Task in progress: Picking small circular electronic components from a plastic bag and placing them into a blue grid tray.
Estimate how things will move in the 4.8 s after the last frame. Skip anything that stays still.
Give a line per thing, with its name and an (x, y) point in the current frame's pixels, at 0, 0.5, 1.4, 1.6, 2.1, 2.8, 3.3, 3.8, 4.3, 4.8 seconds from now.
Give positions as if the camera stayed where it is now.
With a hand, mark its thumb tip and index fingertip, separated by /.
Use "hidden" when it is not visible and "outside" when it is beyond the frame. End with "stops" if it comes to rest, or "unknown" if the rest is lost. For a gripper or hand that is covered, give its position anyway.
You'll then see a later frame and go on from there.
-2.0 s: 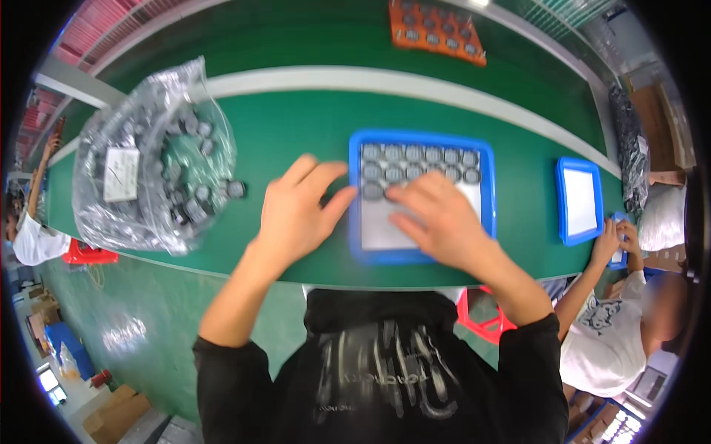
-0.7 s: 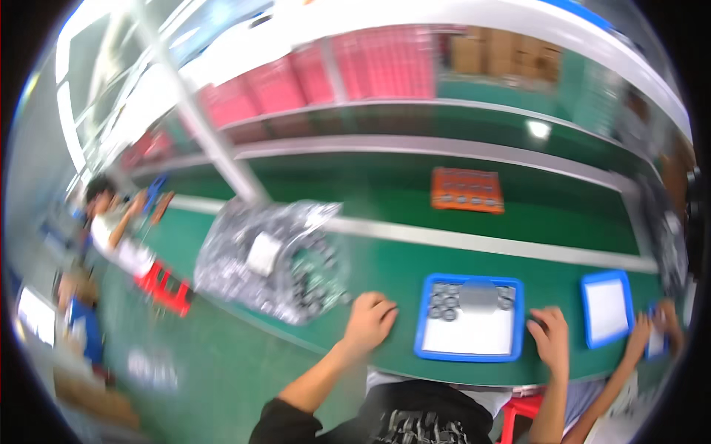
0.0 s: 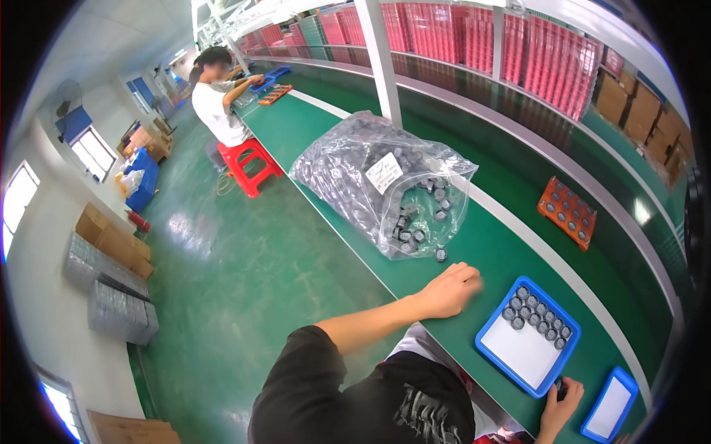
round gray component: (470, 281) (471, 278) (467, 276) (467, 278) (500, 326) stops
round gray component: (561, 390) (556, 397) (557, 392) (558, 392) (509, 342) (510, 336) stops
round gray component: hidden hidden hidden hidden hidden (420, 233) (451, 261) (465, 304) (492, 334) (493, 333)
round gray component: (441, 255) (441, 255) (441, 255) (441, 255) (441, 255) (441, 255) (519, 288) (525, 358) (499, 345) (502, 343)
left hand: (470, 293)/(478, 283) (467, 288)/(474, 281) (453, 284)/(465, 271) (457, 283)/(467, 277) (489, 331)/(494, 329) (425, 240)/(430, 229) (446, 267)/(460, 256) (459, 310)/(469, 298) (481, 338)/(490, 334) (412, 236)/(418, 222)
right hand: (554, 391)/(566, 381) (551, 399)/(559, 394) (553, 404)/(559, 395) (553, 404)/(559, 397) (509, 357)/(512, 350) (469, 295)/(476, 278) (519, 301)/(519, 285) (523, 370)/(525, 362) (499, 360)/(500, 351) (520, 317)/(523, 305)

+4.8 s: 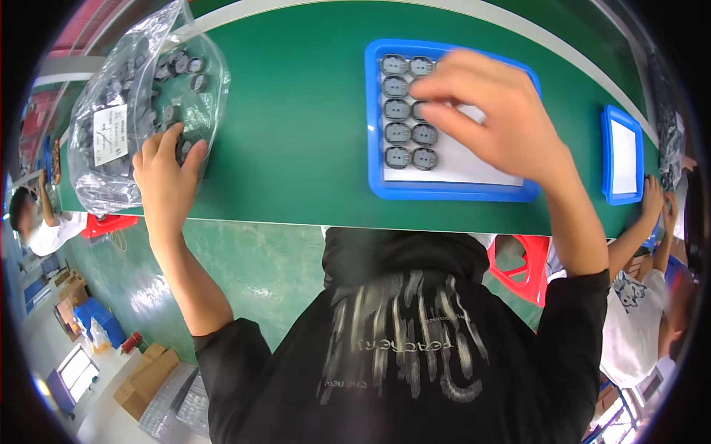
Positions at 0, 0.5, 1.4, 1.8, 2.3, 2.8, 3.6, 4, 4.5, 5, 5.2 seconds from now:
round gray component: hidden (189, 134) (282, 140) (291, 136) (279, 137) (290, 126) (284, 134) (362, 119) (455, 113) stops
round gray component: hidden hidden (569, 160) (560, 168) (558, 163) (555, 156) (551, 158) (556, 155) (476, 121) (480, 116) hidden
left hand: (198, 143)/(187, 124) (196, 145)/(183, 129) (280, 160)/(282, 143) (275, 150)/(281, 133) (285, 147)/(278, 126) (295, 135)/(289, 128) (292, 141)/(289, 135) (349, 139)/(364, 121) (442, 127)/(453, 115) (263, 95)/(258, 76) (187, 95)/(183, 74)
right hand: (423, 116)/(413, 95) (220, 93)/(205, 81) (570, 170)/(570, 153) (560, 180)/(564, 169) (561, 175)/(562, 166) (557, 167)/(558, 156) (555, 170)/(556, 161) (553, 171)/(561, 164) (484, 137)/(484, 133) (484, 109)/(482, 89) (294, 71)/(277, 52)

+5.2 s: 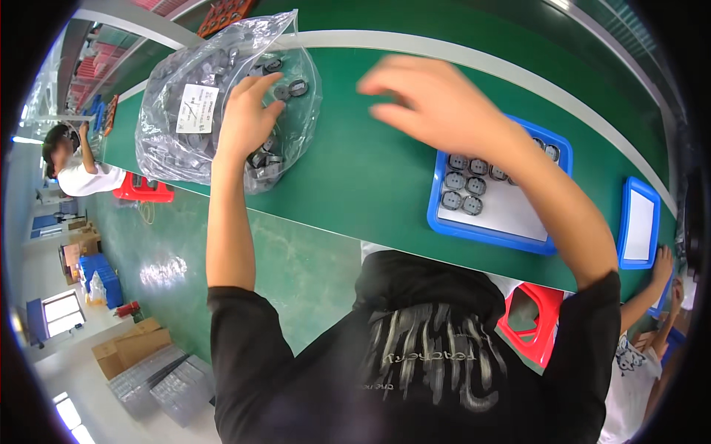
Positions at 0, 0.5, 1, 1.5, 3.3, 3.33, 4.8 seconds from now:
round gray component: (281, 92) (279, 114) (366, 171) (371, 173) (532, 189) (532, 189) hidden
round gray component: (298, 88) (303, 103) (351, 117) (408, 137) (544, 198) (545, 197) hidden
left hand: (276, 99)/(277, 79) (286, 129)/(279, 106) (361, 187)/(363, 171) (373, 185)/(371, 166) (521, 199)/(525, 196) (521, 198)/(525, 195) (277, 130)/(272, 110)
right hand: (385, 110)/(373, 89) (317, 104)/(294, 93) (373, 114)/(363, 104) (421, 139)/(403, 129) (547, 214)/(549, 208) (548, 213)/(549, 207) (304, 106)/(284, 95)

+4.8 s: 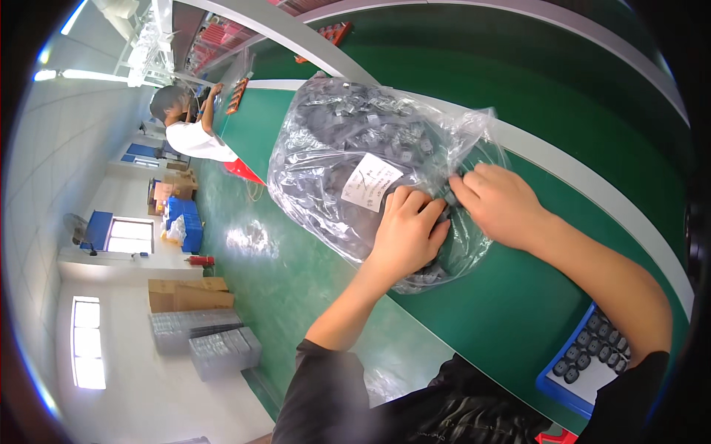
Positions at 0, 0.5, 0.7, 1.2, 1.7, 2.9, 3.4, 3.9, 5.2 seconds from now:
round gray component: hidden (517, 295) (516, 283) (506, 275) (495, 271) (595, 365) stops
round gray component: hidden (534, 209) (582, 272) (629, 382) (625, 389) (604, 371) stops
round gray component: hidden hidden hidden hidden hidden hidden hidden (524, 326) (586, 375)
round gray component: hidden hidden hidden hidden hidden hidden hidden (651, 370) (593, 382)
left hand: (441, 224)/(443, 202) (517, 302)/(525, 289) (519, 286)/(518, 277) (494, 284)/(507, 272) (483, 277)/(495, 267) (496, 256)/(498, 238) (437, 236)/(431, 226) (520, 315)/(530, 305) (572, 376)/(582, 373)
right hand: (475, 208)/(459, 188) (539, 222)/(526, 207) (640, 267)/(636, 251) (629, 387)/(639, 379) (618, 396)/(628, 388) (613, 374)/(624, 362) (459, 208)/(448, 197) (652, 372)/(656, 365) (587, 387)/(594, 381)

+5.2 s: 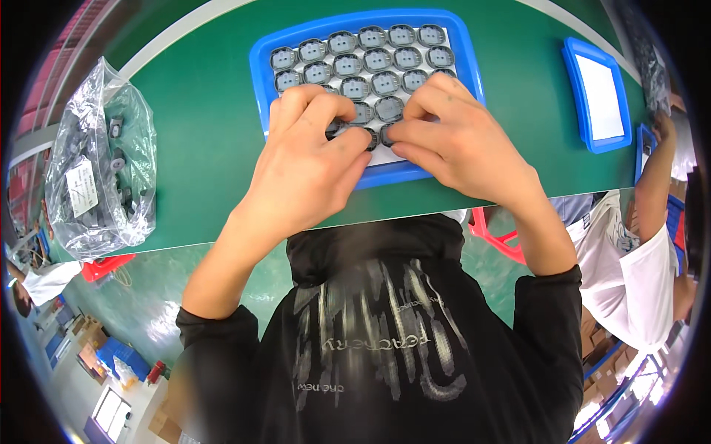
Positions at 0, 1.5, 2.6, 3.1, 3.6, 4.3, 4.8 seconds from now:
round gray component: hidden (116, 156) (220, 142) (419, 103) (416, 108) stops
round gray component: hidden outside (517, 119) (442, 104) stops
round gray component: hidden hidden hidden hidden hidden (135, 150) (223, 148)
round gray component: hidden (141, 160) (141, 160) (141, 160) (141, 160) outside (516, 129)
left hand: (358, 157)/(360, 141) (124, 163)/(117, 154) (231, 158)/(226, 149) (403, 124)/(413, 108) (137, 181)/(133, 173) (147, 152)/(134, 145) (216, 163)/(216, 148)
right hand: (405, 150)/(398, 135) outside (518, 138)/(523, 121) (456, 121)/(451, 109) (235, 68)/(212, 52) outside (514, 146)/(517, 130)

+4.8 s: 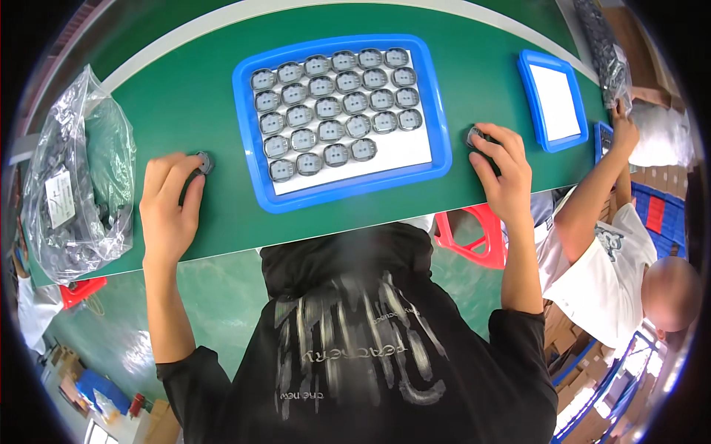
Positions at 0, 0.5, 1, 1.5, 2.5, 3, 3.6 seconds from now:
blue tray with white liner: (340, 120) (340, 120) (340, 120) (340, 120) (340, 120) (329, 63) outside
round gray component: (276, 145) (276, 145) (276, 145) (276, 145) (276, 145) (254, 92) outside
round gray component: (303, 140) (303, 140) (303, 140) (303, 140) (303, 140) (283, 83) outside
round gray component: (282, 170) (282, 170) (282, 170) (282, 170) (282, 170) (259, 115) outside
round gray component: (309, 163) (309, 163) (309, 163) (309, 163) (309, 163) (289, 108) outside
round gray component: (328, 108) (328, 108) (328, 108) (328, 108) (328, 108) (310, 54) outside
round gray component: (354, 102) (354, 102) (354, 102) (354, 102) (354, 102) (340, 49) outside
round gray component: (381, 99) (381, 99) (381, 99) (381, 99) (381, 99) (371, 46) outside
round gray component: (407, 97) (407, 97) (407, 97) (407, 97) (407, 97) (400, 47) outside
round gray component: (330, 131) (330, 131) (330, 131) (330, 131) (330, 131) (313, 75) outside
round gray component: (358, 125) (358, 125) (358, 125) (358, 125) (358, 125) (344, 70) outside
round gray component: (336, 155) (336, 155) (336, 155) (336, 155) (336, 155) (318, 98) outside
round gray component: (363, 149) (363, 149) (363, 149) (363, 149) (363, 149) (350, 94) outside
round gray component: (383, 122) (383, 122) (383, 122) (383, 122) (383, 122) (374, 68) outside
round gray component: (409, 119) (409, 119) (409, 119) (409, 119) (409, 119) (402, 67) outside
round gray component: (201, 163) (205, 158) (198, 162) (390, 154) (382, 149) (371, 92) outside
round gray component: (475, 138) (471, 142) (464, 143) (412, 145) (407, 145) (399, 91) outside
left hand: (194, 179)/(195, 163) (200, 173)/(201, 164) (196, 175)/(196, 161) (377, 170)/(387, 158) (222, 148)/(203, 126) (180, 95)/(189, 74) outside
right hand: (474, 153)/(476, 138) (472, 156)/(473, 142) (471, 155)/(470, 144) (426, 160)/(425, 151) (440, 137)/(437, 106) (418, 83)/(418, 50) outside

